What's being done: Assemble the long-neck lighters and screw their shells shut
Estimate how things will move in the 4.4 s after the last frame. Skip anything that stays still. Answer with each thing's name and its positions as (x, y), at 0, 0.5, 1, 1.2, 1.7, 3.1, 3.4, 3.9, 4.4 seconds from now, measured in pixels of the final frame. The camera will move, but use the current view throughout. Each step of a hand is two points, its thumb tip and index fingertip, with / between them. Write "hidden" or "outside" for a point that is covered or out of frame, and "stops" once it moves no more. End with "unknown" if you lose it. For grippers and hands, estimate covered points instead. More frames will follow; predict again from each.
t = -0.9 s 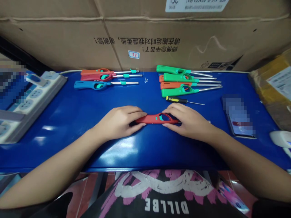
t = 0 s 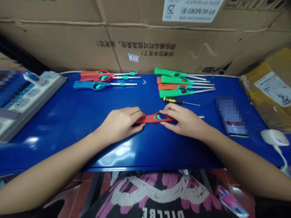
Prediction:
red long-neck lighter: (154, 119) (156, 121) (154, 123) (153, 123) (157, 124) (146, 115) (147, 120) (148, 123) (148, 124)
red lighter shell half: (153, 118) (156, 118) (153, 119) (152, 120) (156, 122) (143, 115) (145, 120) (146, 123) (145, 124)
small green nozzle collar: hidden hidden hidden hidden hidden (178, 107) (169, 115) (164, 122) (164, 122)
left hand: (143, 124)/(144, 118) (148, 125)/(149, 120) (148, 117)/(150, 116) (147, 115)/(151, 114) (149, 125)/(155, 119) (144, 119)/(144, 116) (146, 123)/(146, 121) (151, 127)/(147, 126) (151, 128)/(149, 127)
right hand: (163, 123)/(158, 114) (163, 121)/(163, 119) (160, 130)/(154, 117) (161, 127)/(154, 118) (161, 123)/(164, 124) (178, 108)/(175, 107) (170, 117)/(165, 116) (166, 123)/(162, 123) (169, 123)/(163, 125)

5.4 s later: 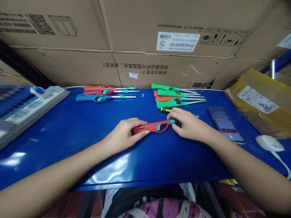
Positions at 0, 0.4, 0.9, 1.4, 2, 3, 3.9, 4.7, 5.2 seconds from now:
red long-neck lighter: (156, 127) (154, 131) (158, 134) (155, 137) (160, 137) (164, 137) stops
black and yellow screwdriver: (167, 110) (172, 112) (166, 115) (148, 121) (147, 109) (169, 108) (167, 112) stops
small green nozzle collar: (172, 122) (170, 124) (173, 131) hidden hidden (181, 133) stops
tiny silver screw: hidden hidden hidden hidden (140, 97) (149, 120) (147, 125) (147, 128) (146, 128)
left hand: (149, 132)/(150, 126) (144, 137)/(144, 131) (145, 140)/(145, 134) (147, 141)/(149, 136) (146, 141)/(150, 135) (149, 130)/(148, 128) (149, 127)/(148, 128) (148, 129)/(147, 132) (148, 130)/(147, 132)
right hand: (173, 124)/(169, 123) (170, 115)/(172, 112) (164, 118)/(163, 113) (149, 122)/(142, 118) (149, 112)/(142, 109) (179, 96)/(178, 101) (176, 102)/(175, 106) (177, 98)/(176, 104) (177, 98)/(175, 104)

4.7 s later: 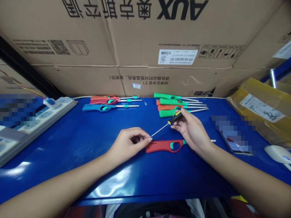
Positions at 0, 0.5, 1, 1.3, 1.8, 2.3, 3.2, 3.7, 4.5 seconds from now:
black and yellow screwdriver: (170, 122) (170, 123) (169, 123) (171, 122) (162, 121) (163, 128) (164, 129) (165, 130) (173, 119)
tiny silver screw: (150, 137) (150, 137) (150, 140) (150, 141) (142, 148) (144, 150) (148, 149) (141, 152) (150, 139)
left hand: (151, 139)/(150, 142) (152, 140)/(150, 142) (151, 141)/(150, 144) (152, 142)/(152, 144) (156, 158)/(155, 140) (151, 154)/(155, 142) (152, 154)/(155, 144) (152, 155)/(155, 144) (152, 141)/(153, 142)
right hand: (179, 108)/(178, 113) (179, 109)/(177, 113) (179, 108)/(177, 113) (178, 112)/(177, 111) (162, 107)/(163, 106) (163, 120)/(164, 117) (160, 130)/(159, 122) (166, 123)/(165, 120) (182, 105)/(179, 107)

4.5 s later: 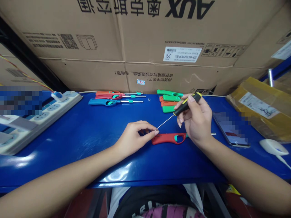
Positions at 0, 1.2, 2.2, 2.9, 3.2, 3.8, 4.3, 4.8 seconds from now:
black and yellow screwdriver: (179, 110) (172, 118) (169, 117) (161, 120) (164, 118) (170, 122) (167, 123) (167, 123)
tiny silver screw: (156, 129) (154, 137) (155, 139) (152, 140) (154, 140) hidden hidden hidden
left hand: (158, 132)/(159, 133) (158, 145)/(160, 134) stops
right hand: (188, 97)/(185, 100) (168, 115)/(171, 112) (161, 119)/(164, 103) (161, 120)/(152, 106) (163, 115)/(159, 108) (161, 124)/(164, 117) (171, 123)/(160, 115) (165, 123)/(158, 111)

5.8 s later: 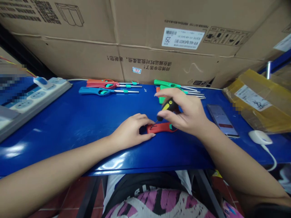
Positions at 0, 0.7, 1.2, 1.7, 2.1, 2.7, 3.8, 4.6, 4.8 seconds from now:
right hand: (161, 110)/(155, 95) (161, 115)/(155, 103) (160, 117)/(152, 104) (166, 110)/(153, 92) (166, 112)/(152, 100) (163, 115)/(153, 105) (164, 113)/(151, 96) (160, 116)/(153, 107) (163, 110)/(153, 102)

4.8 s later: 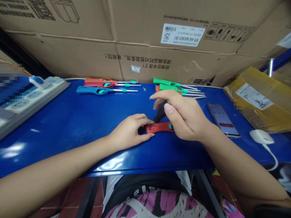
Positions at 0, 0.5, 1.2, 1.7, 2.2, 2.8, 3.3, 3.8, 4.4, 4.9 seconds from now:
red long-neck lighter: (163, 127) (162, 127) (162, 127) (157, 129) (160, 128) (161, 128) (158, 129) (154, 131) (155, 129) (158, 129)
black and yellow screwdriver: (161, 112) (159, 113) (159, 113) (160, 115) (164, 113) (160, 112) (163, 115) (156, 118) (158, 114) (157, 114)
right hand: (162, 110)/(151, 102) (160, 115)/(147, 102) (162, 118)/(146, 106) (156, 122)/(145, 104) (157, 119)/(149, 107) (159, 115)/(148, 103) (154, 120)/(148, 108) (151, 125)/(140, 111) (154, 122)/(141, 100) (156, 118)/(142, 102)

